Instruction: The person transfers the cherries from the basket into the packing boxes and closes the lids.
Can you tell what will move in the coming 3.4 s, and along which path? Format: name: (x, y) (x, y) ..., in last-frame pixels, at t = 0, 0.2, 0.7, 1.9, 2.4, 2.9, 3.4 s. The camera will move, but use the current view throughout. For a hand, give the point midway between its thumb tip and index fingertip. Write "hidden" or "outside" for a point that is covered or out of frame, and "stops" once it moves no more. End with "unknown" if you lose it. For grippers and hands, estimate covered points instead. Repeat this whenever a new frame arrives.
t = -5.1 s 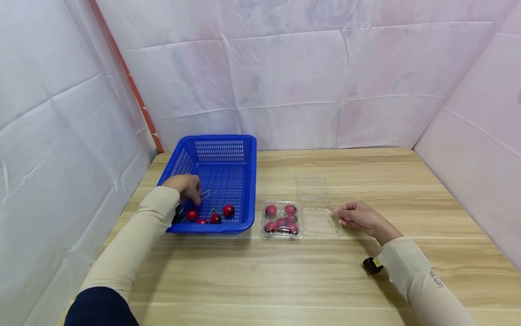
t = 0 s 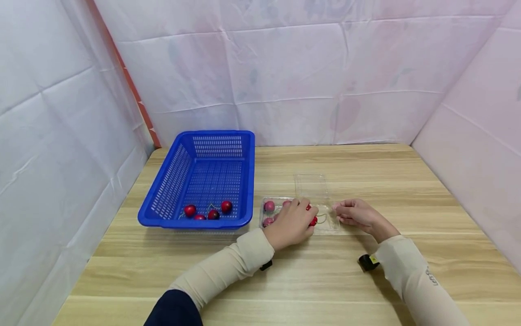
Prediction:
left hand: (322, 222) (323, 223) (324, 225) (336, 231) (319, 260) (277, 223) (244, 184)

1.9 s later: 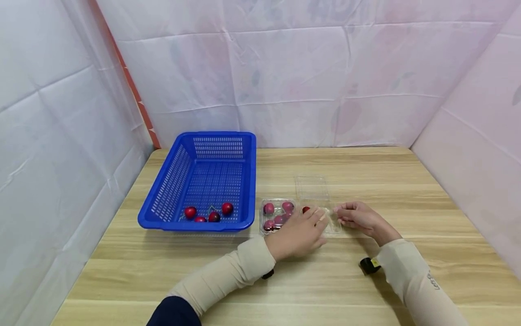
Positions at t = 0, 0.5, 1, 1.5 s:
left hand: (338, 234) (322, 263) (281, 226) (246, 186)

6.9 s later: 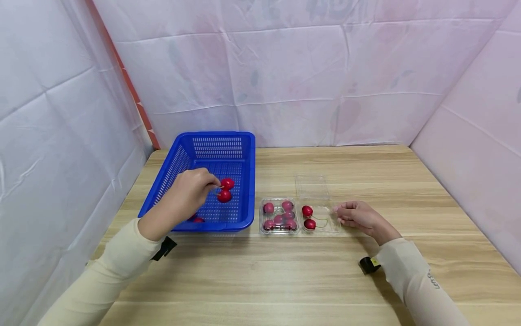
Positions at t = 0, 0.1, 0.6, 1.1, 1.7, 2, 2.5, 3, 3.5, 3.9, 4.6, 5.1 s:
pair of red cherries: (309, 217) (309, 217) (309, 217) (309, 217) (309, 217) (309, 217) (309, 217) (309, 217) (309, 217) (309, 217) (313, 208) (313, 207)
pair of red cherries: hidden (229, 189) (240, 192) (260, 200) (287, 212) (298, 211) (316, 214) (325, 215) stops

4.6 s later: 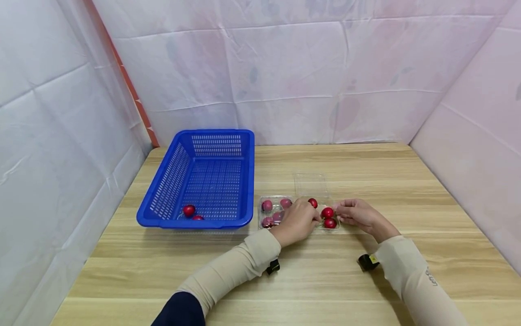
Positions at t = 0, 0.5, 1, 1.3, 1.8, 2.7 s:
left hand: (331, 226) (338, 224) (344, 229) (342, 227) (319, 239) (262, 186)

